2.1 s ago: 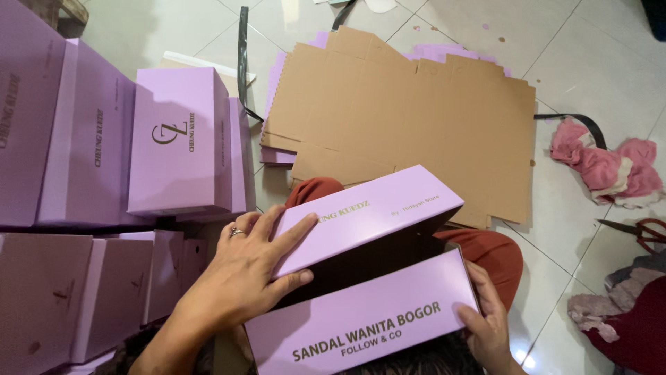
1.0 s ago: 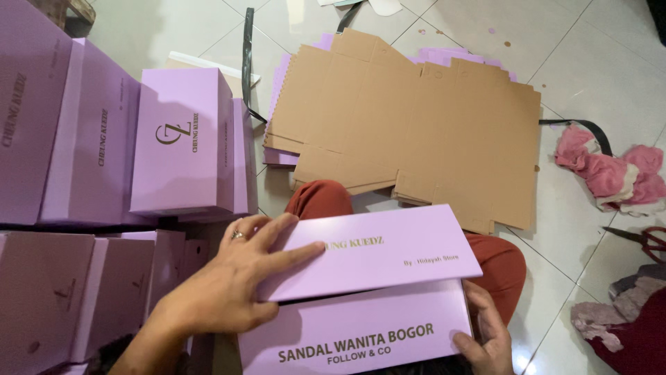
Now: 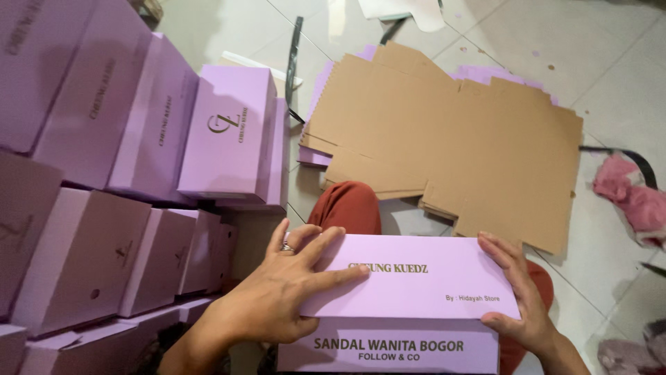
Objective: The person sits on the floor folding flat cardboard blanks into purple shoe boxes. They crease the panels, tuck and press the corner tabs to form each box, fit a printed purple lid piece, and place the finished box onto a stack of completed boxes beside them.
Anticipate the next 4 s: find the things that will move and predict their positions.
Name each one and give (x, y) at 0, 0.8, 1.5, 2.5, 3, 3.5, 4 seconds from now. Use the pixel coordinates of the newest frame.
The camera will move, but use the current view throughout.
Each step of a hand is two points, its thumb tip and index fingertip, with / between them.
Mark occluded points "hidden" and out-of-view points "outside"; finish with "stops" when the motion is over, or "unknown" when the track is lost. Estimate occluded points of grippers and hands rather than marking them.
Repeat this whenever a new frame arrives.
purple shoe box: (401, 297) (390, 322) (393, 322) (360, 270) (327, 279) (349, 277) (428, 266)
left hand: (311, 320)/(365, 270) (312, 344)/(368, 293) (328, 366)/(365, 326) (298, 333)/(296, 232) (315, 336)/(326, 248) (343, 327)/(365, 258) (370, 318)/(356, 224)
right hand: (484, 320)/(482, 245) outside/(470, 326) (467, 369)/(475, 340) (420, 343)/(458, 265) (389, 335)/(406, 238) (405, 329)/(423, 266) (502, 280)/(505, 250)

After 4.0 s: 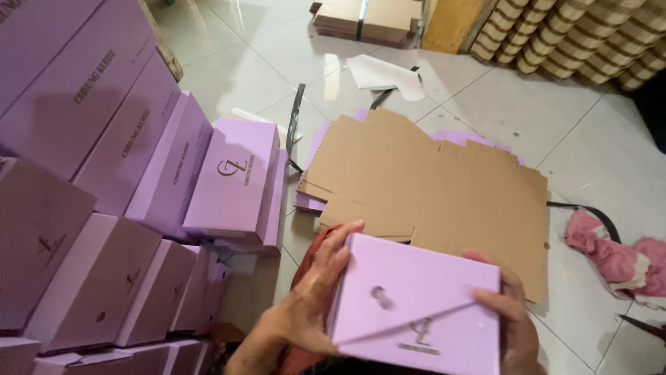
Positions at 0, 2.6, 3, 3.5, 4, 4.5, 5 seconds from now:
purple shoe box: (416, 307) hidden hidden (258, 142) stops
brown and purple cardboard box blank: (429, 198) (429, 198) (429, 198) (441, 182) (449, 175) (460, 169) (420, 226)
left hand: (362, 348)/(351, 253) (370, 207)/(367, 172) (384, 262)/(404, 225) (392, 242)/(408, 227) (405, 244)/(420, 219) (420, 224)/(429, 223) (374, 297)/(377, 301)
right hand: (481, 313)/(482, 286) (435, 314)/(469, 288) (419, 275)/(444, 230) (435, 266)/(443, 257) (464, 240)/(474, 246) (492, 234)/(495, 236) (477, 374)/(469, 363)

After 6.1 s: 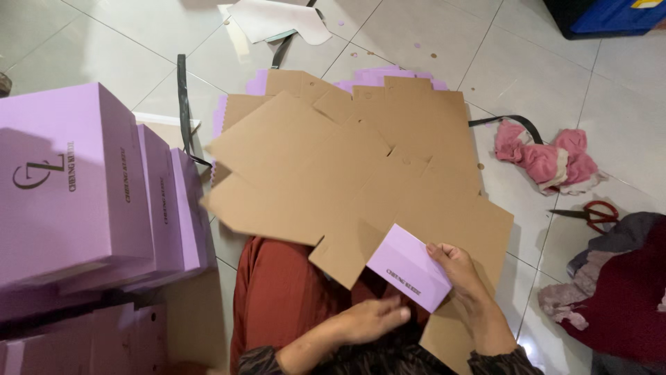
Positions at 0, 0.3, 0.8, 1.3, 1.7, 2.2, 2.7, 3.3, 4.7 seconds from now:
brown and purple cardboard box blank: (364, 203) (364, 200) (372, 208) (372, 203) (368, 201) (375, 198) (378, 178) (368, 197) (366, 184)
left hand: (404, 309)/(401, 294) (378, 256)/(374, 248) (339, 230)/(331, 219) (338, 229)/(327, 219) (339, 235)/(322, 227) (339, 228)/(314, 220) (345, 232)/(332, 187) (338, 221)/(338, 208) (315, 176)/(312, 162)
right hand: (430, 248)/(427, 258) (422, 247)/(410, 256) (463, 208)/(479, 202) (468, 216)/(483, 205) (419, 245)/(417, 220) (426, 191)/(434, 187) (431, 183)/(444, 173) (404, 189)/(409, 187) (399, 141)/(412, 141)

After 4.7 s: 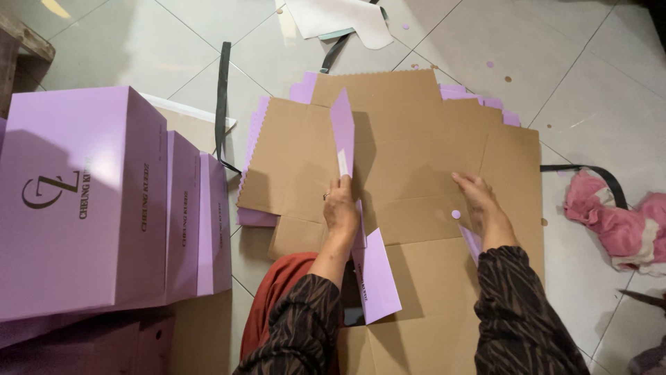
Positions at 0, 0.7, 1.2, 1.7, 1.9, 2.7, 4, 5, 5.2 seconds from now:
brown and purple cardboard box blank: (406, 219) (417, 221) (451, 241) (420, 251) (402, 243) (349, 235) (376, 249) (371, 263) (358, 261)
left hand: (350, 198)/(349, 183) (361, 195)/(348, 183) (362, 225)/(350, 198) (365, 275)/(331, 228) (399, 319)/(355, 259) (314, 319)/(283, 261) (252, 321)/(260, 285) outside outside
right hand: (452, 176)/(465, 175) (416, 278)/(436, 239) (456, 316)/(445, 275) (479, 348)/(472, 313) (436, 322)/(434, 292) (423, 355)/(406, 316) (432, 368)/(431, 367) (482, 344)/(474, 309) (477, 327)/(469, 284)

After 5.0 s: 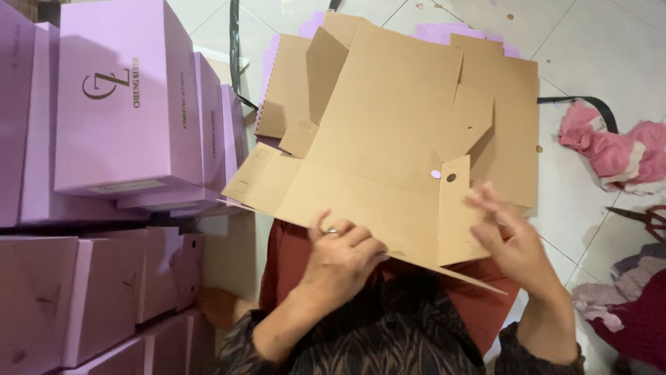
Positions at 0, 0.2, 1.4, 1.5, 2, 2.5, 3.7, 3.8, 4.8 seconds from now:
brown and purple cardboard box blank: (380, 161) (369, 161) (359, 161) (358, 161) (358, 163) (360, 155) (344, 143) (344, 141) (343, 130)
left hand: (382, 255)/(378, 255) (350, 255)/(345, 252) (411, 277)/(389, 279) (407, 277)/(387, 281) (396, 300)/(383, 296) (405, 290)/(401, 283) (400, 255)/(402, 243) (401, 251)/(397, 245) (396, 227)/(383, 221)
right hand: (475, 230)/(470, 206) (472, 221)/(466, 187) (467, 234)/(466, 214) (468, 234)/(467, 213) (468, 234)/(467, 213) (453, 247)/(457, 205) (416, 244)/(433, 212) (419, 242)/(437, 213) (398, 255)/(393, 227)

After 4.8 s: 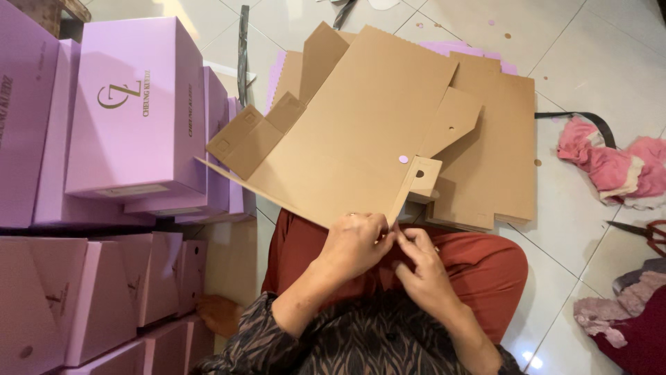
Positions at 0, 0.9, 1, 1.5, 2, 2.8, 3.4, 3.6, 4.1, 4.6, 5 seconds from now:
brown and purple cardboard box blank: (343, 141) (485, 239) (489, 236) (465, 209) (470, 209) (475, 241) (486, 251) (483, 250) (468, 202) (453, 94) (428, 120)
left hand: (394, 235)/(382, 230) (413, 276)/(419, 267) (408, 271)/(417, 264) (416, 277)/(411, 231) (403, 265)/(421, 221) (418, 265)/(421, 206) (386, 203)/(374, 211) (381, 178)/(375, 189) (414, 274)/(404, 258) (406, 206)/(405, 204) (401, 218)/(401, 216)
right hand: (396, 264)/(392, 236) (457, 291)/(472, 258) (440, 285)/(451, 263) (431, 274)/(443, 268) (432, 266)/(436, 256) (444, 341)/(444, 332) (446, 352)/(450, 346) (445, 342)/(449, 333) (424, 270)/(426, 258) (421, 206)/(420, 198) (416, 218)/(421, 214)

